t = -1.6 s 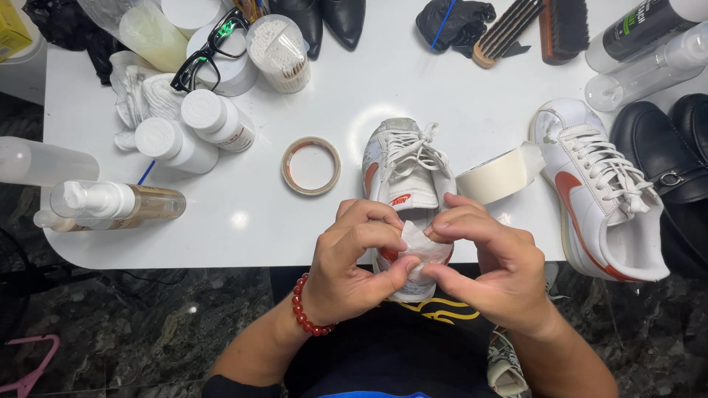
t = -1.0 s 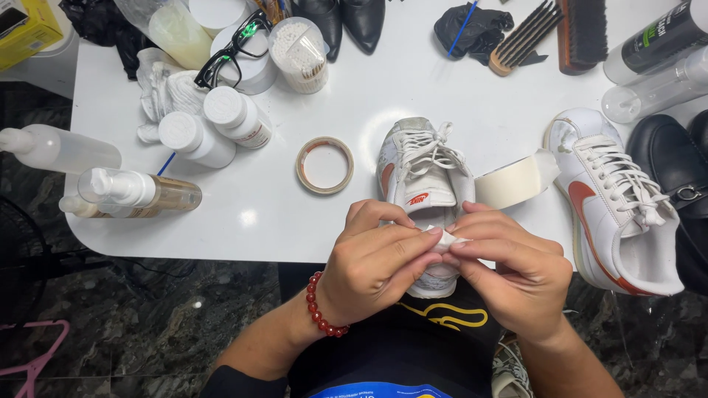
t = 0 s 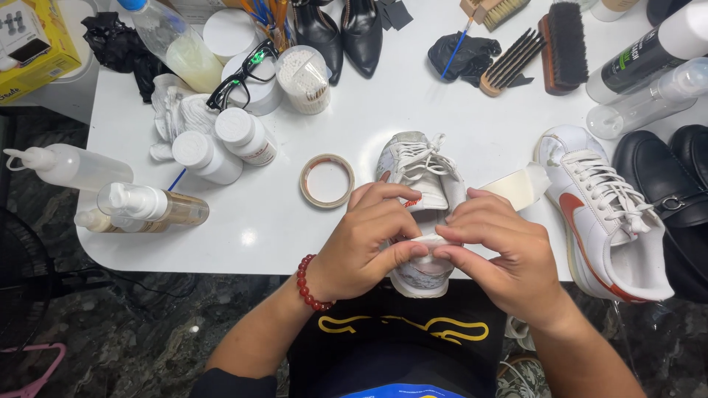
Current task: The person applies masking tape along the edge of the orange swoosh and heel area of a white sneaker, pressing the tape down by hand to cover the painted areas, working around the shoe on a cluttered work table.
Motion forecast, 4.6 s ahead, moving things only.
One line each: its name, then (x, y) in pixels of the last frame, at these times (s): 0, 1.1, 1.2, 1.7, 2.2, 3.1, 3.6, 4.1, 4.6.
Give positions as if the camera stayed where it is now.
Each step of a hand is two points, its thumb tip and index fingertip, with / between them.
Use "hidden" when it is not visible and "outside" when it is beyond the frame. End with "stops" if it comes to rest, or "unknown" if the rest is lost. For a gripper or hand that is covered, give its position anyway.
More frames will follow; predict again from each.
white sneaker with orange swoosh: (420, 206) (409, 198) (408, 195) (400, 179) (419, 199) (418, 185) (422, 179) (420, 173) (422, 162)
left hand: (424, 253)/(414, 243) (417, 260)/(416, 237) (414, 263)/(417, 234) (402, 249)/(404, 238) (388, 242)/(398, 222) (408, 255)/(404, 235) (423, 249)/(408, 228) (430, 243)/(413, 224) (433, 234)/(417, 221)
right hand: (439, 253)/(439, 233) (428, 261)/(435, 231) (429, 267)/(438, 225) (412, 251)/(418, 236) (420, 269)/(440, 241) (425, 261)/(436, 253) (433, 257)/(447, 241) (442, 258)/(445, 246) (445, 243)/(460, 222)

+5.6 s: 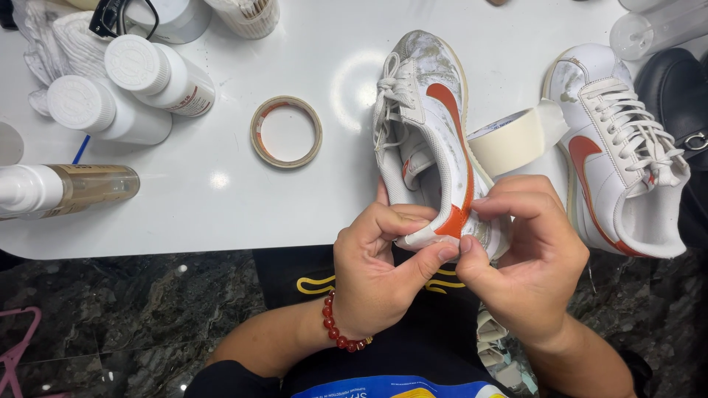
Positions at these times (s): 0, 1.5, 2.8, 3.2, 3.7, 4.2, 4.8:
white sneaker with orange swoosh: (431, 139) (427, 155) (399, 194) (393, 199) (405, 188) (398, 154) (377, 147)
left hand: (448, 250)/(423, 229) (429, 253)/(433, 191) (392, 284)/(385, 273) (389, 284)/(388, 261) (410, 286)/(404, 254) (407, 247)/(402, 225) (386, 239)/(386, 226)
right hand: (466, 241)/(479, 205) (461, 258)/(495, 230) (405, 310)/(438, 289) (410, 311)/(445, 292) (417, 289)/(442, 272) (402, 257)/(423, 245) (385, 256)/(397, 250)

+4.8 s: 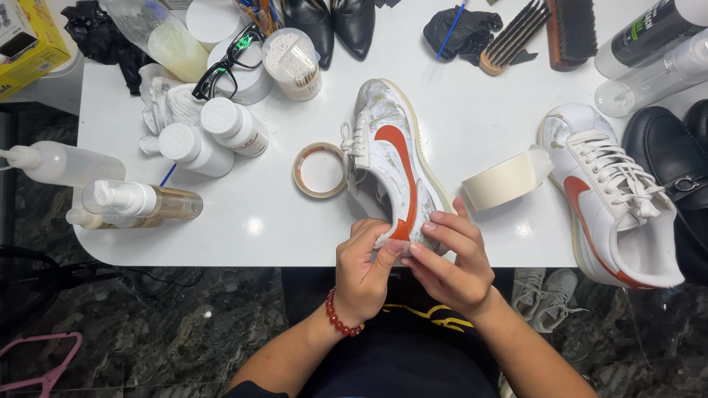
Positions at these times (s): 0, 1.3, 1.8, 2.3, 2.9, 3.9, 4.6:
white sneaker with orange swoosh: (394, 164) (406, 145) (416, 157) (413, 159) (414, 164) (419, 182) (418, 183)
wide masking tape roll: (501, 181) (526, 213) (441, 281) (442, 283) (449, 290) (467, 286) (465, 288)
left hand: (401, 238)/(401, 231) (414, 236)/(406, 197) (427, 234)/(429, 204) (433, 233)/(425, 209) (431, 228)/(435, 215) (456, 242)/(453, 222) (451, 239)/(450, 223)
right hand: (401, 259)/(410, 248) (555, 194)/(554, 195) (472, 243)/(458, 242) (473, 249)/(460, 250) (482, 255)/(465, 255) (497, 251)/(485, 255) (486, 255)/(473, 248)

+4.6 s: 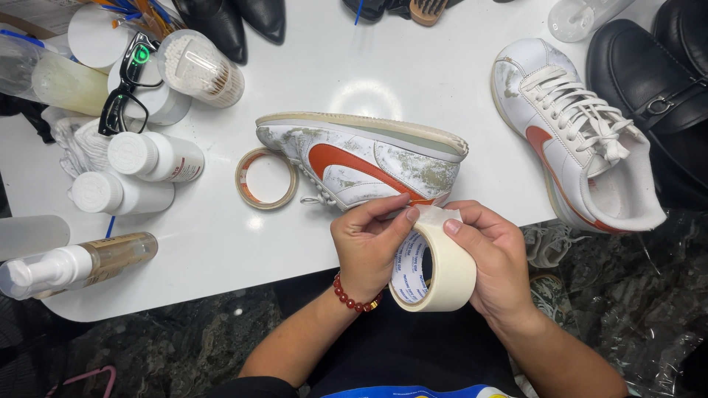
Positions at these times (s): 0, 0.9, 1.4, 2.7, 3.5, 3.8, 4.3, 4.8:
white sneaker with orange swoosh: (365, 160) (365, 163) (364, 163) (363, 163) (359, 160) (356, 159) (344, 146) (311, 144)
wide masking tape roll: (433, 266) (436, 268) (435, 268) (431, 269) (427, 275) (424, 274) (475, 235) (433, 125)
left hand: (412, 213)/(409, 196) (413, 217)/(412, 200) (414, 216)/(411, 199) (410, 217)/(409, 204) (406, 218)/(400, 201) (405, 218)/(400, 198) (375, 208)/(377, 178) (383, 213)/(359, 192)
right hand: (453, 222)/(440, 217) (454, 218)/(444, 218) (454, 220)/(445, 220) (450, 217)/(441, 220) (447, 216)/(436, 222) (448, 218)/(439, 224) (506, 179)/(495, 173) (481, 88)/(484, 90)

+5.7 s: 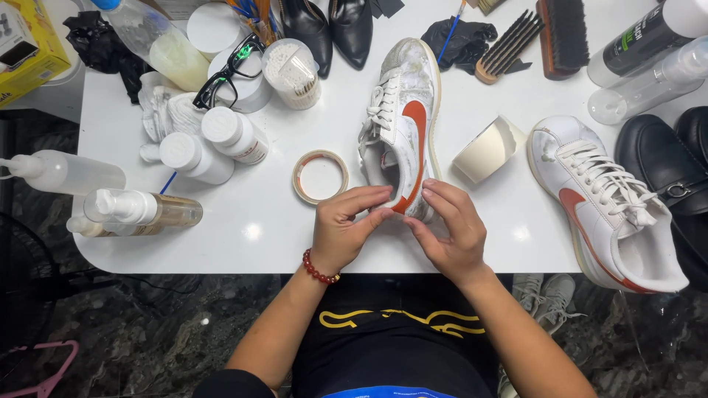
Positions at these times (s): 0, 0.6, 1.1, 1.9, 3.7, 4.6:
white sneaker with orange swoosh: (403, 127) (398, 131) (380, 156) (364, 129) stops
narrow masking tape roll: (320, 178) (320, 178) (320, 178) (320, 178) (320, 178) (347, 140)
left hand: (389, 211)/(388, 194) (393, 216)/(387, 200) (341, 219)/(328, 190) (312, 221)/(275, 193) (72, 352)/outside (337, 163)/(334, 142)
right hand: (405, 218)/(426, 191) (405, 219)/(426, 191) (390, 229)/(416, 187) (579, 241)/(705, 155) (563, 286)/(617, 221) (373, 184)/(378, 137)

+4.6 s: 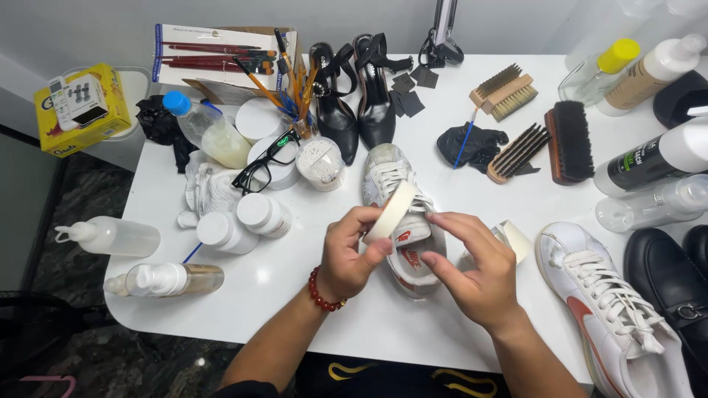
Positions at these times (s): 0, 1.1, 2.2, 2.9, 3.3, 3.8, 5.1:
narrow masking tape roll: (389, 216) (399, 246) (380, 273) (379, 279) (368, 279) (368, 296) (410, 345)
left hand: (388, 238)/(387, 219) (425, 280)/(415, 272) (410, 299)/(404, 292) (408, 310)/(402, 288) (404, 309)/(394, 283) (399, 329)/(392, 297) (429, 356)/(426, 327)
right hand: (418, 261)/(429, 223) (420, 287)/(436, 275) (417, 297)/(426, 285) (412, 295)/(424, 298) (401, 305)/(424, 287) (410, 333)/(435, 333) (468, 332)/(491, 297)

